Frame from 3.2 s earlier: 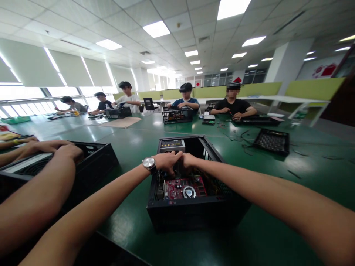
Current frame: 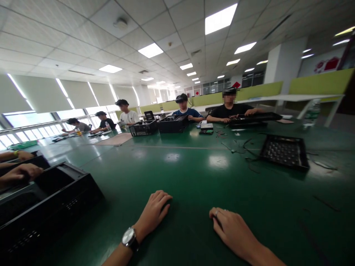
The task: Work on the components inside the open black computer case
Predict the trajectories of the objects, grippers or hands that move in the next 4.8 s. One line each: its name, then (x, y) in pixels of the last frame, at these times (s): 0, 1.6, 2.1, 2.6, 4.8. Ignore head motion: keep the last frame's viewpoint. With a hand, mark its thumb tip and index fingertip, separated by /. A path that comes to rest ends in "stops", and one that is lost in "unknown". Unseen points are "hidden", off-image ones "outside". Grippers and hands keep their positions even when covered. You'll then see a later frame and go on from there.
large black computer case with drive cage: (172, 124) (181, 183) (210, 238) (196, 231) (127, 200)
left hand: (168, 205)/(173, 199) (228, 192)/(216, 189) (179, 205)/(185, 195) (156, 226)/(171, 192) (62, 240)/(88, 220)

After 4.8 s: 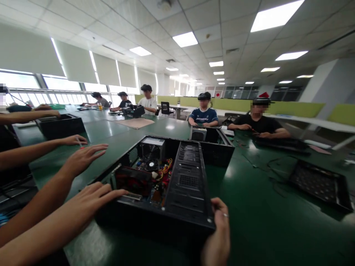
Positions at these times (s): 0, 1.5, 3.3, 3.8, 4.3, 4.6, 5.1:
large black computer case with drive cage: (161, 185) (78, 171) stops
black computer case with black fan: (212, 146) (206, 181) (228, 239) (225, 226) (168, 154) (165, 147) (166, 150)
left hand: (101, 201)/(122, 190) (233, 201)/(213, 194) outside/(246, 260) unknown
right hand: (220, 208)/(211, 199) outside/(327, 257) unknown

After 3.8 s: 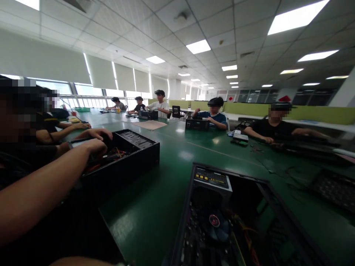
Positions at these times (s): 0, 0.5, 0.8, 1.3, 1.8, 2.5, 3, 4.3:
black computer case with black fan: (239, 222) (182, 153) (180, 147) (181, 148) (177, 150) (120, 158) stops
black computer case with blue fan: (197, 124) (197, 124) (197, 124) (197, 124) (197, 124) (197, 124) (197, 124) (225, 167)

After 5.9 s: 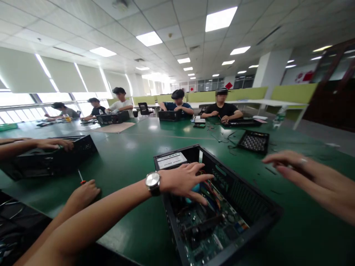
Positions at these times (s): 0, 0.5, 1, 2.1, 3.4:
black computer case with blue fan: (211, 207) (171, 170) (139, 158) (83, 170) (83, 170)
left hand: (206, 207)/(214, 176) (186, 223)/(206, 210) (179, 215)/(190, 199) (196, 196)/(198, 193) (195, 193)/(196, 192)

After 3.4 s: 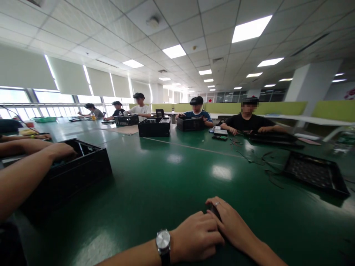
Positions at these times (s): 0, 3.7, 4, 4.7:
black computer case with yellow-label fan: (191, 124) hidden outside (76, 170)
small gold-edged circuit module: (214, 211) hidden hidden (178, 205)

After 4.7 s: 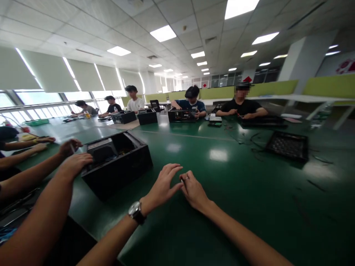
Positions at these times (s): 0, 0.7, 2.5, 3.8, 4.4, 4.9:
large black computer case with graphics card: (182, 116) (182, 116) (199, 175) (198, 200) (198, 200) (184, 188)
small gold-edged circuit module: (184, 181) hidden (266, 175) hidden hidden hidden
left hand: (184, 186)/(186, 170) (217, 199)/(215, 180) (219, 189)/(206, 192) (163, 180)/(175, 162) (187, 188)/(194, 173) unknown
right hand: (181, 182)/(178, 180) (196, 199)/(191, 191) (270, 182)/(266, 161) (189, 185)/(183, 180) (204, 148)/(195, 147) outside/(345, 195)

